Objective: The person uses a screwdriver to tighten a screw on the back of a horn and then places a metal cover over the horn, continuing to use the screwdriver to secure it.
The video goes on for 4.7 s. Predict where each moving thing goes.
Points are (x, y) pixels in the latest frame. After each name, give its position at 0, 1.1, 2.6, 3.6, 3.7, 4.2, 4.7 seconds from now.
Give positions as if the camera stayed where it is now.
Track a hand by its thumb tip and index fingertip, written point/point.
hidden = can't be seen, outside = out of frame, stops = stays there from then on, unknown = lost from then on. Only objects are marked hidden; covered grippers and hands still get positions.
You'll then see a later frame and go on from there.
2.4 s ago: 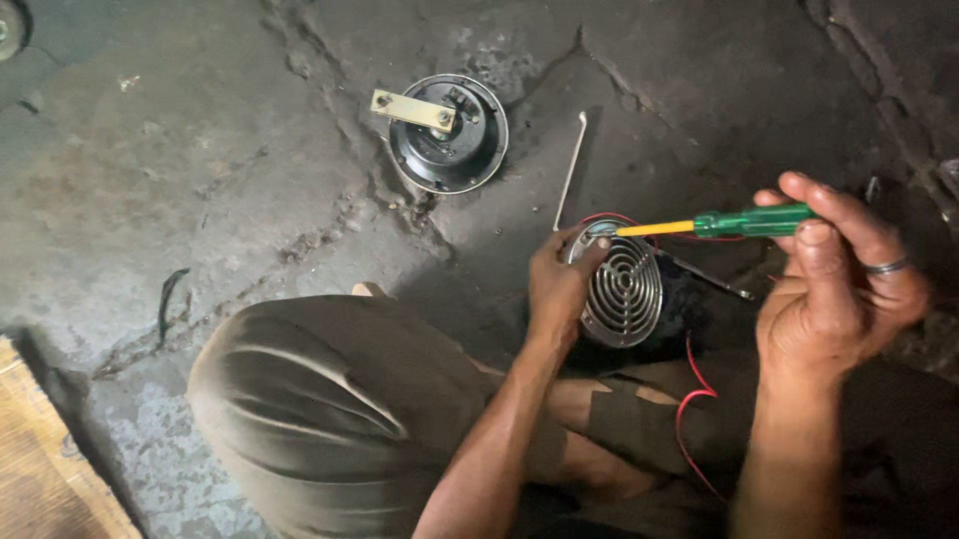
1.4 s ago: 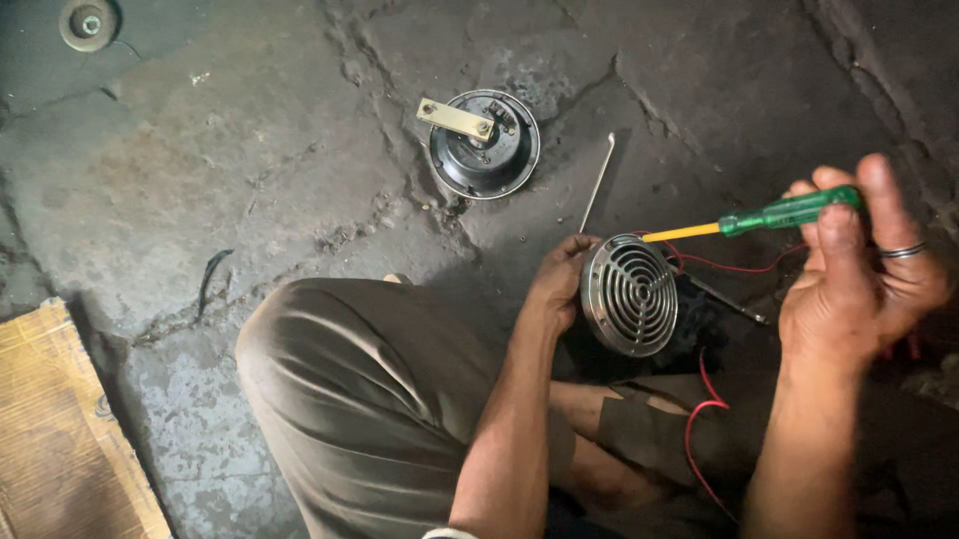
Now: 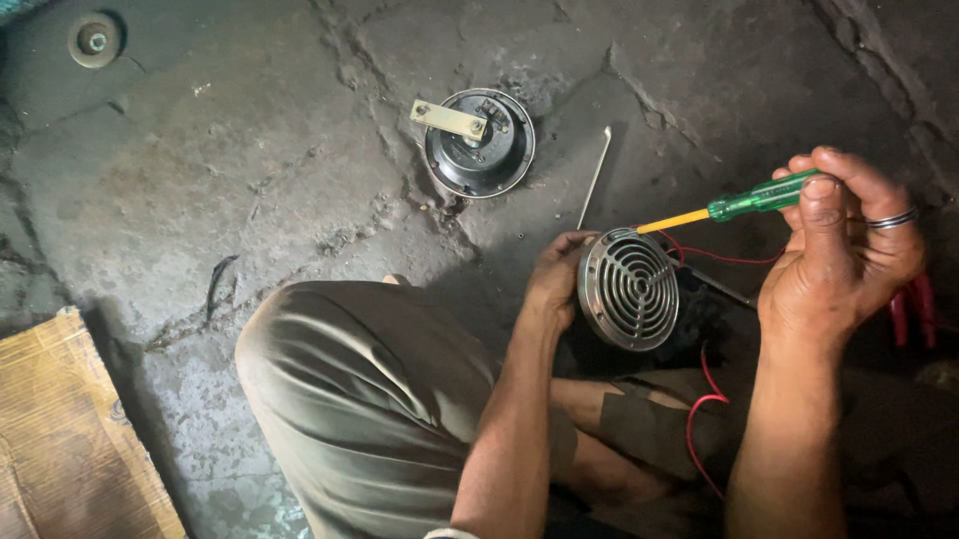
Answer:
screwdriver with green handle and yellow shaft: (719, 210) (710, 205) (778, 267) (762, 241) (761, 253) (764, 233) (775, 252)
horn with round chrome grille cover: (631, 290) (629, 268) (663, 307) (674, 280) (671, 286) (666, 295) (655, 310)
left hand: (592, 239)/(598, 234) (527, 225)/(529, 216) (646, 272)/(629, 259) (647, 265)/(627, 253) (647, 266)/(628, 253) (651, 264)/(631, 256) (620, 263)/(631, 259)
right hand: (811, 181)/(822, 170) (796, 194)/(806, 180) (911, 266)/(908, 245) (947, 226)/(853, 239) (944, 216)/(856, 250) (894, 188)/(820, 235) (808, 282)/(792, 244)

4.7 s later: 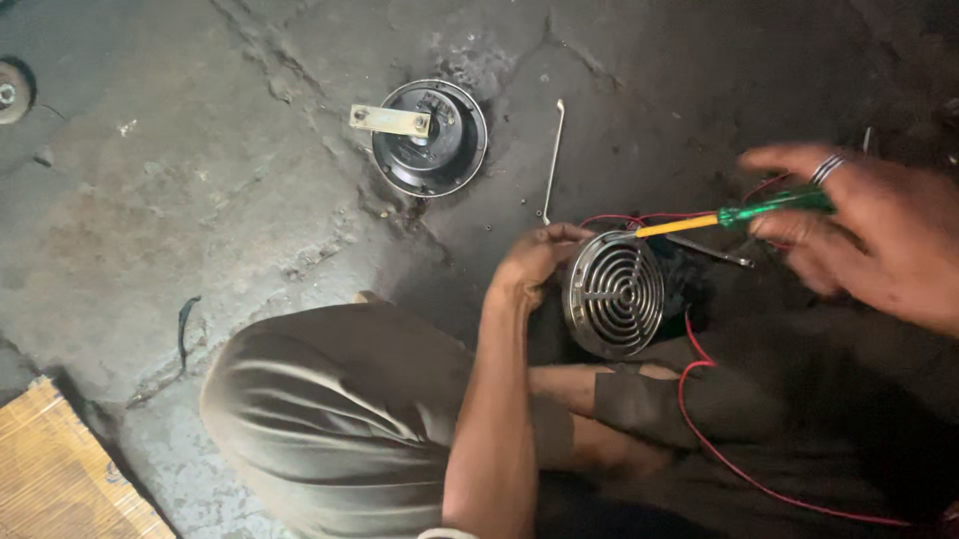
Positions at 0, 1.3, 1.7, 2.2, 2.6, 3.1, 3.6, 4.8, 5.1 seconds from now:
screwdriver with green handle and yellow shaft: (725, 217) (723, 229) (724, 240) (716, 242) (727, 247) (720, 250) (713, 244) (722, 252) (717, 240)
slim silver ring spanner: (553, 162) (553, 162) (553, 162) (547, 155) (560, 146) (547, 174) (520, 196) (529, 193) (530, 194)
left hand: (581, 243)/(592, 236) (584, 242)/(594, 243) (570, 239)/(576, 234) (553, 194)/(534, 175) (568, 186)/(560, 177) (581, 216)/(563, 202) (562, 221)/(557, 216) (570, 221)/(569, 223) (570, 221)/(567, 222)
right hand: (762, 244)/(741, 205) (754, 244)/(740, 228) (759, 250)/(758, 234) (739, 260)/(742, 237) (755, 263)/(756, 241) (747, 268)/(748, 244) (737, 262)/(733, 234) (752, 259)/(738, 232) (735, 249)/(723, 222)

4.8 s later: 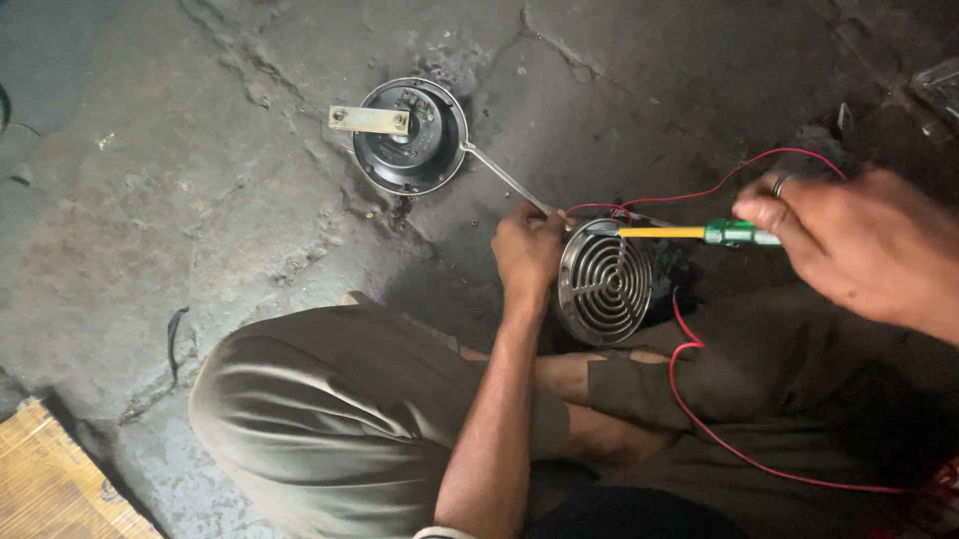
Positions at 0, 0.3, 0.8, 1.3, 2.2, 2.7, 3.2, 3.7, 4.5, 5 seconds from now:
screwdriver with green handle and yellow shaft: (710, 232) (705, 220) (705, 223) (707, 228) (693, 250) (707, 238) (708, 230) (699, 244) (709, 227) (697, 223)
slim silver ring spanner: (515, 186) (517, 187) (514, 184) (508, 189) (531, 171) (513, 196) (510, 220) (541, 169) (510, 205) (506, 197)
left hand: (559, 211)/(557, 214) (558, 211)/(556, 212) (558, 212)/(556, 213) (556, 212)/(558, 215) (567, 197)/(554, 202) (562, 216)/(556, 219) (565, 222)/(569, 220) (579, 210)/(577, 219) (563, 216)/(558, 219) (557, 215)/(556, 223)
right hand: (740, 237)/(725, 211) (723, 228)/(710, 202) (749, 236)/(730, 204) (748, 223)/(736, 211) (745, 273)/(706, 243) (717, 235)/(713, 227) (727, 241)/(714, 222) (729, 253)/(695, 221) (720, 249)/(694, 223) (720, 215)/(717, 199)

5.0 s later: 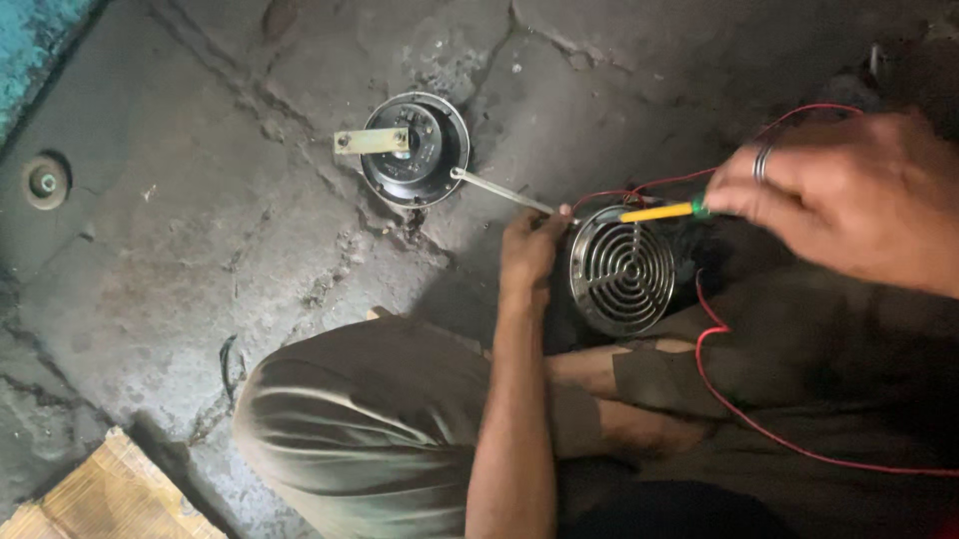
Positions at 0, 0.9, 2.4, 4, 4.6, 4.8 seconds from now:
screwdriver with green handle and yellow shaft: (697, 208) hidden (669, 223) hidden (718, 175) (716, 164)
horn with round chrome grille cover: (623, 271) (595, 288) stops
slim silver ring spanner: (512, 196) (493, 205) (419, 243) (416, 264) stops
left hand: (566, 208)/(567, 215) (535, 202)/(537, 201) (449, 259)/(438, 252) (426, 214)/(431, 214) (493, 228)/(508, 222) (477, 236)/(489, 233)

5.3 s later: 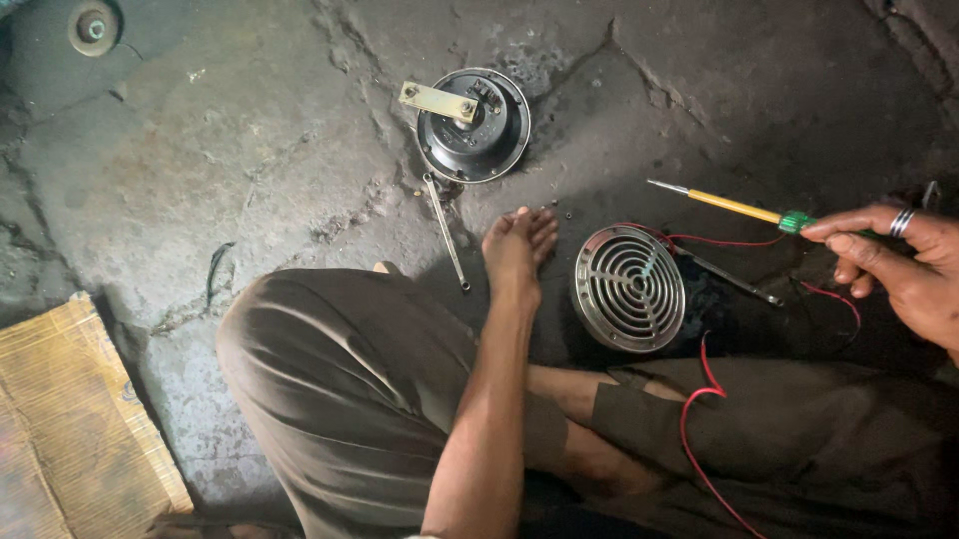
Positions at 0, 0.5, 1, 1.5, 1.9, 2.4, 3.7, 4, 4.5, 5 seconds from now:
screwdriver with green handle and yellow shaft: (779, 219) (775, 231) (784, 247) (787, 237) (794, 231) (780, 249) (781, 244) (785, 251) (794, 254) (772, 270)
horn with round chrome grille cover: (629, 289) (634, 292) (643, 298) (638, 294) (648, 296) (655, 300) (653, 304) (650, 303) (644, 306) (645, 309)
left hand: (524, 211)/(529, 213) (640, 249)/(648, 235) (626, 270)/(597, 261) (639, 263)/(607, 250) (660, 265)/(649, 236) (667, 269)/(648, 240) (663, 270)/(638, 242) (619, 222)/(644, 243) (632, 250)/(642, 248) (637, 251)/(647, 250)
right hand: (840, 243)/(815, 235) (830, 231)/(824, 219) (843, 237)/(832, 232) (836, 227)/(843, 235) (834, 191)/(843, 217) outside/(871, 273) (802, 235)/(812, 214) (835, 247)/(824, 244) (829, 253)/(832, 238) (815, 281)/(822, 258)

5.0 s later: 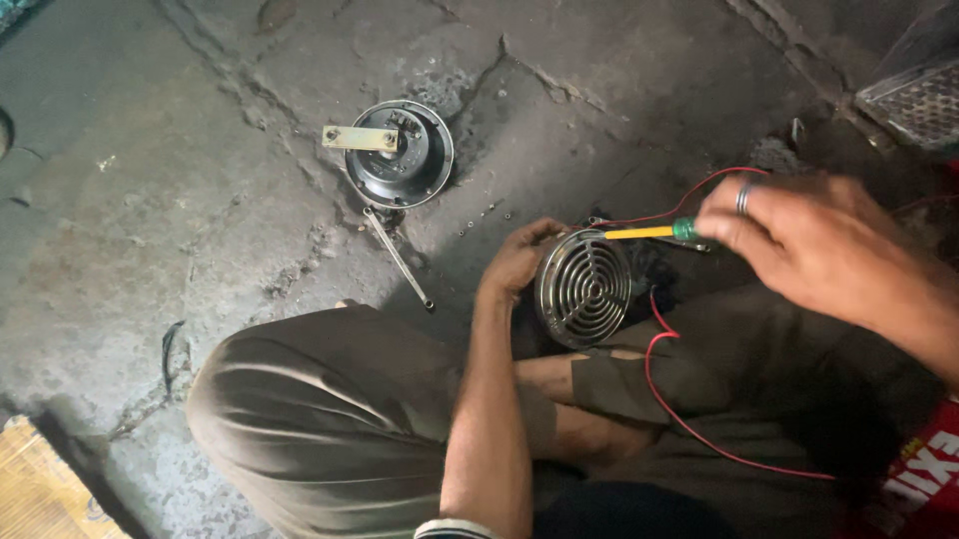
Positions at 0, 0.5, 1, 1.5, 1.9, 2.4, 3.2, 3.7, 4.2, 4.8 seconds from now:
screwdriver with green handle and yellow shaft: (682, 229) (682, 222) (679, 220) (675, 213) (678, 213) (670, 212) (683, 207) (678, 206) stops
left hand: (566, 237)/(575, 234) (568, 237)/(577, 232) (564, 236)/(576, 232) (564, 233)/(572, 232) (564, 232)/(574, 227) (562, 232)/(570, 229) (565, 230)/(572, 229) (548, 222)/(555, 220) (520, 210)/(526, 210) (567, 212)/(567, 229)
right hand: (718, 231)/(718, 209) (694, 228)/(688, 194) (707, 243)/(691, 223) (686, 215)/(683, 170) (708, 217)/(701, 195) (685, 237)/(678, 208) (719, 208)/(713, 189) (691, 205)/(692, 190) stops

